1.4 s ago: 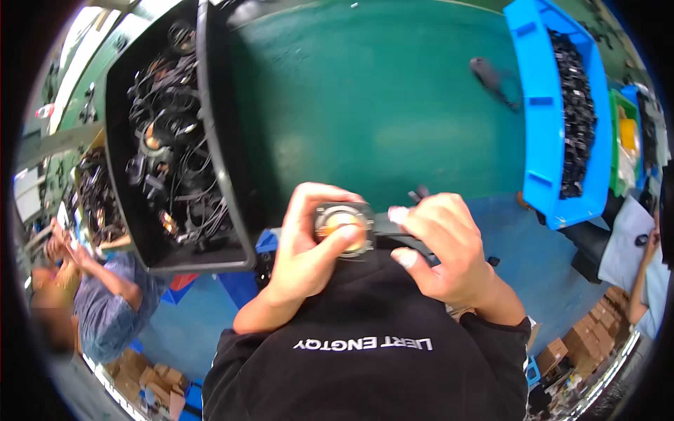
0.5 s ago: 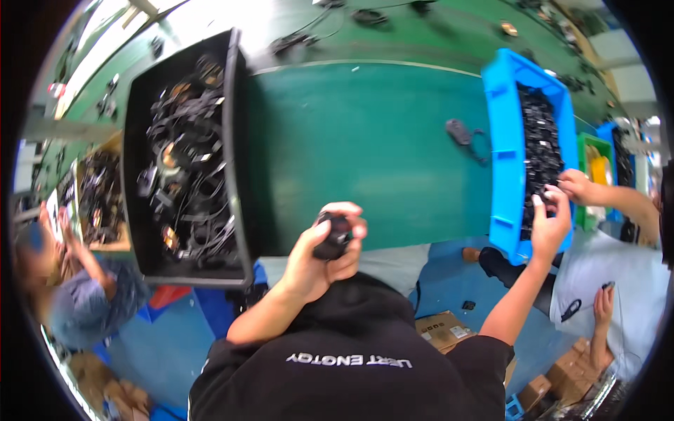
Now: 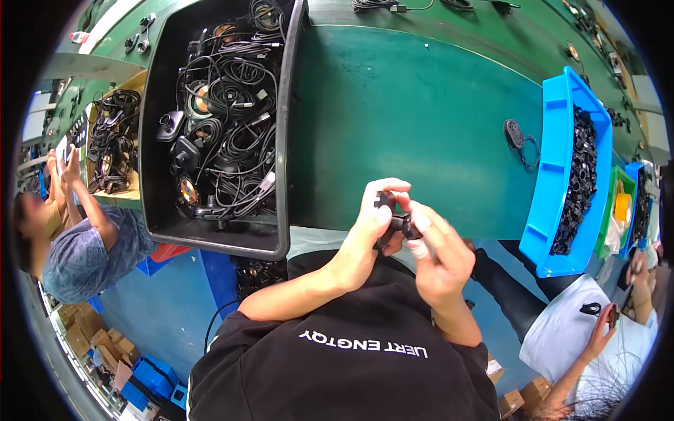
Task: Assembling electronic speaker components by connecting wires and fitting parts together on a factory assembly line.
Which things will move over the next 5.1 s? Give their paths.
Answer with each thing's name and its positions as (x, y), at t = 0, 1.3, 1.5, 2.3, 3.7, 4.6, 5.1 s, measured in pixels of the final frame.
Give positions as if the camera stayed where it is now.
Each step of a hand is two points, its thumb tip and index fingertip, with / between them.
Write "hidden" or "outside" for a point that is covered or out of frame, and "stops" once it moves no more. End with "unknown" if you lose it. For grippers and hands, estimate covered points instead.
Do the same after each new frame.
black wired unit with copper disc: (385, 216) (384, 197) outside (528, 7) stops
black wired unit with copper disc: hidden hidden hidden hidden (503, 164) (370, 228) (373, 232)
small black plastic ring nut: (410, 225) (414, 209) outside hidden hidden hidden hidden
left hand: (383, 208)/(402, 183) (397, 168)/(428, 164) outside (192, 104)/(199, 81) (349, 237)/(371, 182) (382, 220)/(384, 211) (387, 235)/(389, 217)
right hand: (408, 239)/(410, 215) (480, 230)/(479, 205) (468, 198)/(465, 183) (450, 176)/(444, 165) (461, 193)/(490, 130) (411, 235)/(407, 226) (407, 246)/(406, 241)

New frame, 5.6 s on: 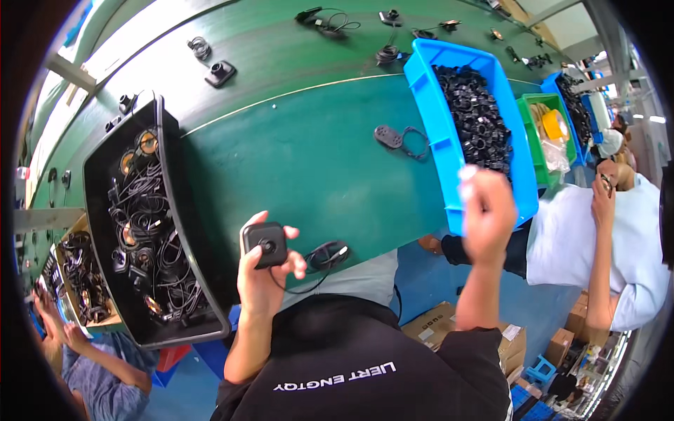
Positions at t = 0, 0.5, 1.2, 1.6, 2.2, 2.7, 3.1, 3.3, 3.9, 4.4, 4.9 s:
black wired unit with copper disc: (265, 245) (313, 264) (330, 278) (350, 280) (297, 259) (192, 22) (196, 56) (196, 56) (196, 56) (196, 56) hidden
black wired unit with copper disc: hidden hidden hidden hidden hidden hidden hidden hidden (66, 227) (366, 238) (335, 243)
small black plastic ring nut: hidden hidden (334, 279) (345, 278) (299, 264) hidden hidden hidden hidden hidden hidden
left hand: (262, 246)/(266, 212) (280, 262)/(310, 234) (309, 288)/(315, 249) (331, 297)/(330, 257) (274, 272)/(284, 229) (201, 9)/(191, 25) (137, 207)/(133, 196) (147, 200)/(144, 185) unknown
right hand: (455, 193)/(457, 175) (509, 170)/(507, 157) (340, 291)/(328, 269) (356, 287)/(351, 249) (422, 233)/(405, 216) (389, 212)/(379, 202) (388, 208)/(380, 199) (373, 209)/(364, 200) (323, 225)/(320, 188) (341, 252)/(351, 210) (330, 256)/(333, 212)

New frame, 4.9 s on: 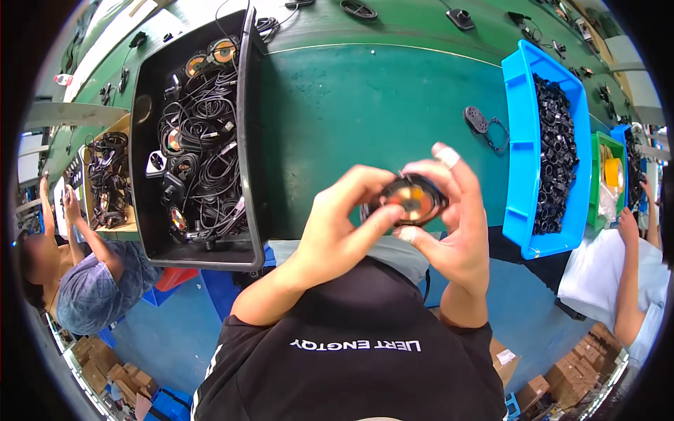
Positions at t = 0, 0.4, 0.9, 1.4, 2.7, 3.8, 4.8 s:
black wired unit with copper disc: (411, 200) (357, 195) (351, 238) (351, 244) (360, 255) (360, 266) (360, 260)
left hand: (392, 222)/(386, 163) (366, 211)/(350, 173) (367, 245)/(353, 219) (372, 251)/(355, 227) (373, 255)/(364, 236) (378, 274)/(363, 246) (380, 267)/(364, 244)
right hand: (401, 212)/(419, 168) (395, 226)/(395, 199) (395, 254)/(396, 245) (394, 259)/(393, 252) (391, 266)/(392, 263) (390, 274)/(393, 273) (396, 276)/(396, 273)

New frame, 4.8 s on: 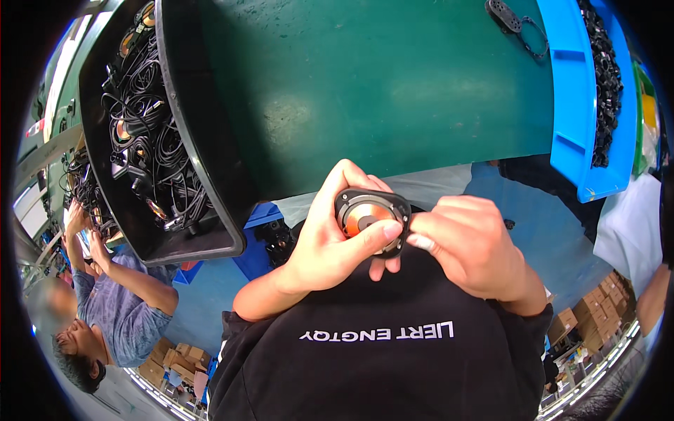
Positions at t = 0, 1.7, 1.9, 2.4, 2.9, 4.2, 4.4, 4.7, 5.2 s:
black wired unit with copper disc: (372, 221) (358, 225) (361, 224) (312, 195) (348, 153) (367, 163) (366, 161) outside hidden
small black plastic ring nut: hidden hidden hidden hidden (621, 132) (391, 169) (387, 165) hidden hidden
left hand: (401, 230)/(374, 197) (388, 235)/(356, 202) (387, 234)/(357, 201) (343, 201)/(316, 153) (308, 145)/(334, 90) (355, 145)/(396, 92) (351, 115)/(394, 83) unknown
right hand: (425, 236)/(424, 233) (415, 234)/(416, 231) (416, 232)/(416, 230) (592, 149)/(600, 122) (610, 131)/(616, 115) (454, 164)/(477, 97) (476, 174)/(455, 96) (478, 108)/(466, 93) (470, 107)/(458, 98)

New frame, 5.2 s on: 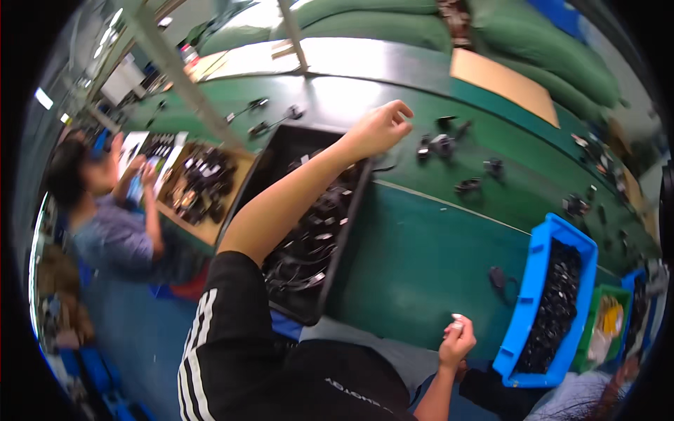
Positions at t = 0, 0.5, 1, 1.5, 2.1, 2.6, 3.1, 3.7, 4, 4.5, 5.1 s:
black wired unit with copper disc: hidden hidden (277, 223) (330, 243) (408, 290) (401, 312) (378, 331) (376, 336) (378, 340) (375, 337) (379, 344)
left hand: (395, 125)/(395, 123) (300, 220)/(303, 204) (267, 200)/(275, 190) (259, 227)/(272, 205) (404, 311)/(417, 305) (401, 312)/(402, 291) (387, 342)/(392, 316) (385, 347)/(387, 321) (387, 353)/(390, 326) (385, 351)/(385, 324) (389, 353)/(391, 329)
right hand: (455, 322)/(450, 316) (447, 315)/(442, 308) (378, 292)/(378, 270) (350, 213)/(347, 203) (399, 339)/(396, 336) (407, 331)/(412, 323) (408, 347)/(411, 339) (403, 352)/(405, 346) (399, 351)/(402, 347) (404, 352)/(406, 346) (397, 359)/(399, 354)

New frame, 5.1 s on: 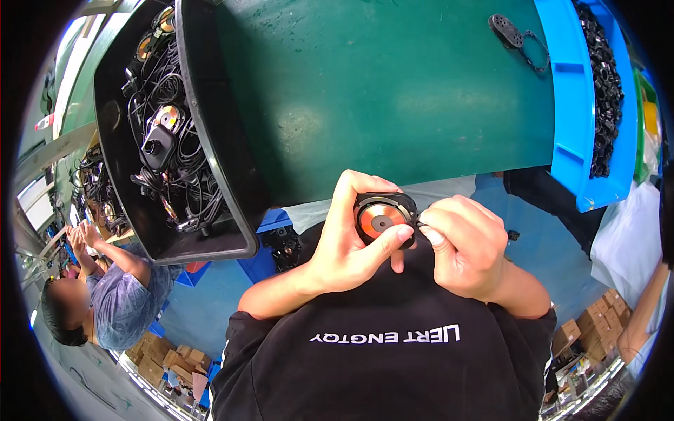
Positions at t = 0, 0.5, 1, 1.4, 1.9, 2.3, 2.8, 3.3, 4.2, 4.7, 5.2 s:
black wired unit with copper disc: (384, 220) (372, 210) (356, 181) (331, 180) (371, 181) (363, 185) (364, 182) (374, 158) hidden hidden hidden
black wired unit with copper disc: (159, 146) (159, 146) (159, 146) (159, 146) (159, 146) (159, 146) (159, 146) (159, 146) (169, 146) (37, 214) hidden
small black plastic ring nut: hidden hidden hidden hidden (413, 183) (382, 195) (387, 189) (393, 139) hidden hidden hidden
left hand: (408, 229)/(391, 185) (395, 222)/(378, 182) (376, 195)/(356, 154) (294, 169)/(335, 118) (363, 187)/(404, 119) (360, 201)/(396, 124) (365, 185)/(402, 119) (378, 104)/(398, 80) (179, 151)/(167, 127) (34, 206)/(40, 183) unknown
right hand: (427, 227)/(425, 223) (422, 221)/(419, 216) (458, 189)/(461, 169) (584, 102)/(582, 82) (428, 200)/(423, 182) (401, 213)/(401, 169) (445, 191)/(436, 137) (407, 150)/(425, 94) (474, 94)/(462, 80) (419, 102)/(406, 82) (129, 142)/(109, 114)

